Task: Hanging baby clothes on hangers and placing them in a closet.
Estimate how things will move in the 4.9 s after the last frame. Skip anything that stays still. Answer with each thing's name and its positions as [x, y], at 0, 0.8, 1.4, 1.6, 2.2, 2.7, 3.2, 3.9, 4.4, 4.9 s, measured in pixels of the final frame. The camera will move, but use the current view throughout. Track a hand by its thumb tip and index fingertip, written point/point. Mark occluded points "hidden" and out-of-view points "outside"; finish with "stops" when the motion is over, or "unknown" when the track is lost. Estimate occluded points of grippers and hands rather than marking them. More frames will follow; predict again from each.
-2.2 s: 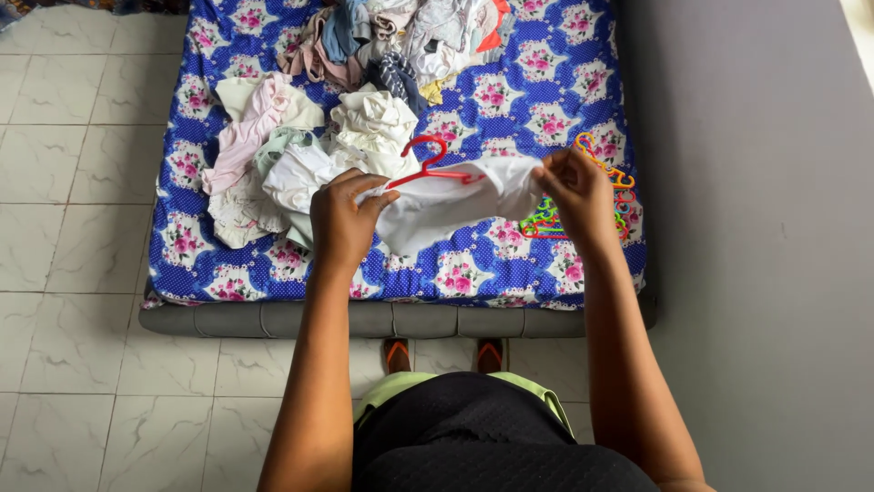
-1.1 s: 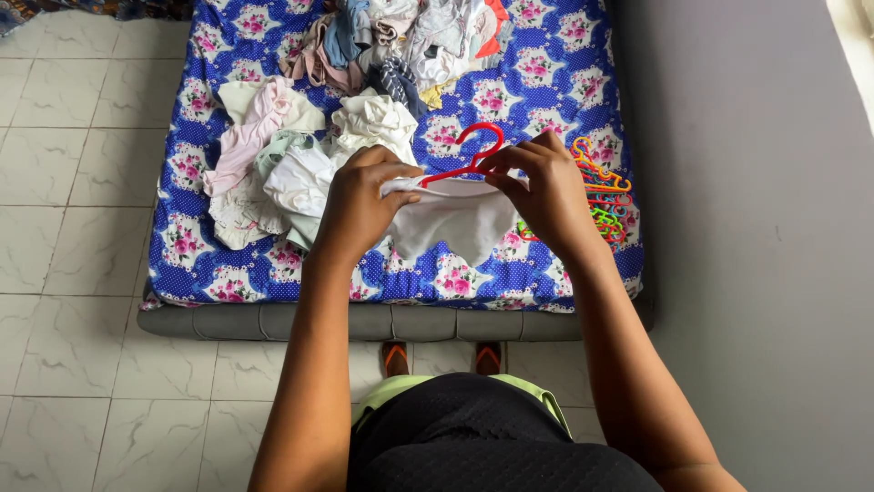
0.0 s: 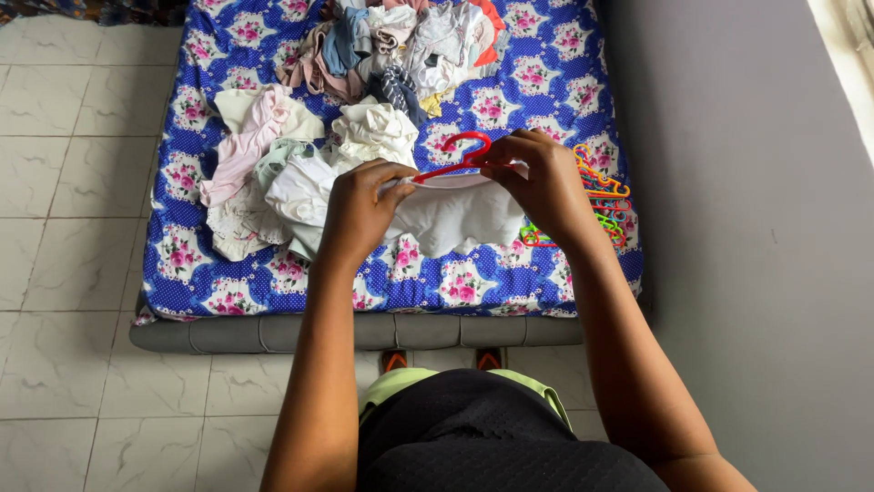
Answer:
red plastic hanger: [464, 163] [405, 158] [409, 145] [446, 130] [408, 162] [296, 279] [175, 419] outside outside outside
white baby shirt: [453, 215] [383, 191] [396, 200] [430, 193] [395, 214] [341, 328] [225, 436] outside outside outside
left hand: [417, 190]/[415, 174] [344, 167]/[347, 152] [349, 192]/[342, 155] [358, 200]/[351, 168] [338, 256]/[290, 221] [285, 314]/[279, 307] [163, 459]/[153, 452] outside outside outside
right hand: [487, 168]/[487, 160] [415, 169]/[415, 152] [416, 155]/[414, 143] [456, 141]/[454, 129] [417, 173]/[409, 154] [313, 278]/[303, 264] [227, 383]/[203, 383] [115, 482]/[85, 491] [120, 475]/[80, 481] outside

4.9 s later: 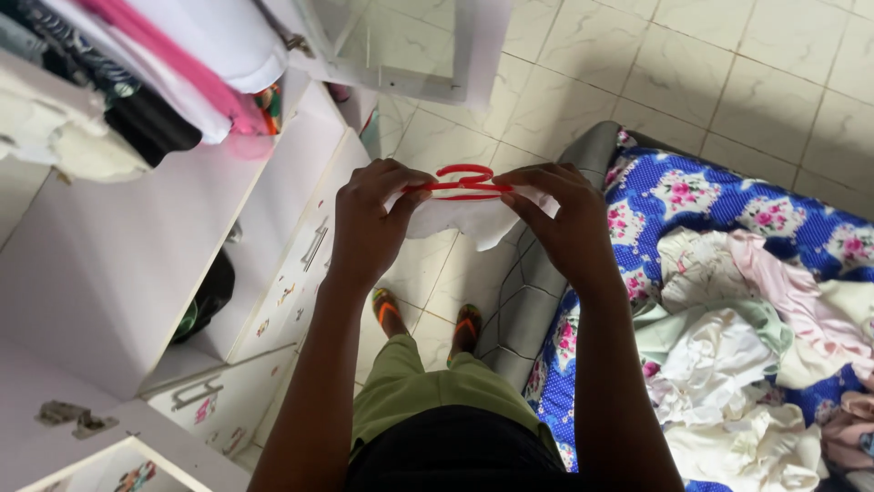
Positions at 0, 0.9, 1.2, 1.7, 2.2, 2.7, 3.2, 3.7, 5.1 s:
red plastic hanger: [462, 184] [235, 200] [173, 201] [102, 221] [36, 219] outside outside outside outside
white baby shirt: [467, 219] [275, 246] [227, 246] [184, 230] [130, 245] outside outside outside outside
left hand: [424, 193]/[426, 180] [204, 206]/[201, 193] [144, 210]/[138, 194] [77, 238]/[62, 224] [27, 262]/outside outside outside outside outside
right hand: [505, 198]/[504, 180] [267, 218]/[272, 204] [216, 219]/[210, 201] [151, 217]/[138, 212] [97, 223]/[83, 214] outside outside outside outside

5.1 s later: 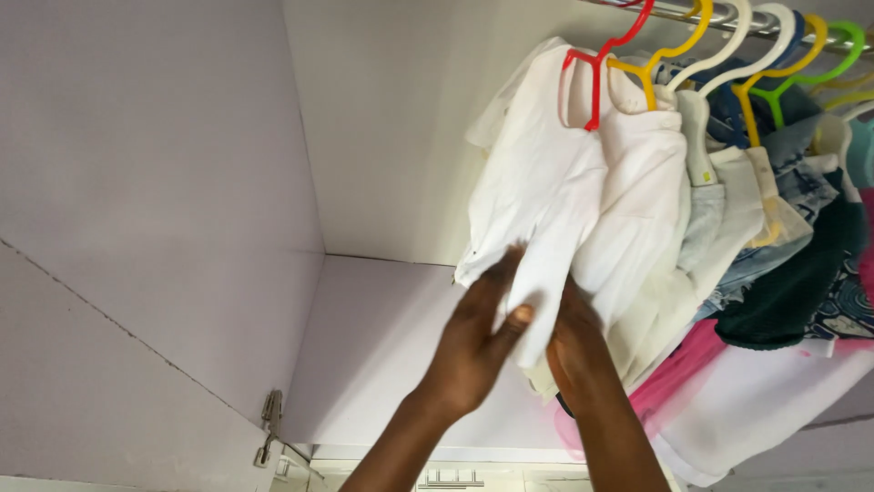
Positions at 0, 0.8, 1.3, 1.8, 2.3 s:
red plastic hanger: [597, 60] [623, 47] [679, 57] [678, 75] [674, 77]
white baby shirt: [535, 191] [548, 221] [553, 169] [558, 177] [600, 184]
left hand: [537, 308]/[515, 251] [641, 68]/[615, 4] [712, 102]/[654, 21] [677, 118]/[648, 39] [611, 225]/[571, 155]
right hand: [553, 298]/[551, 262] [711, 111]/[780, 46] [755, 112]/[795, 58] [695, 155]/[735, 115] [618, 273]/[709, 206]

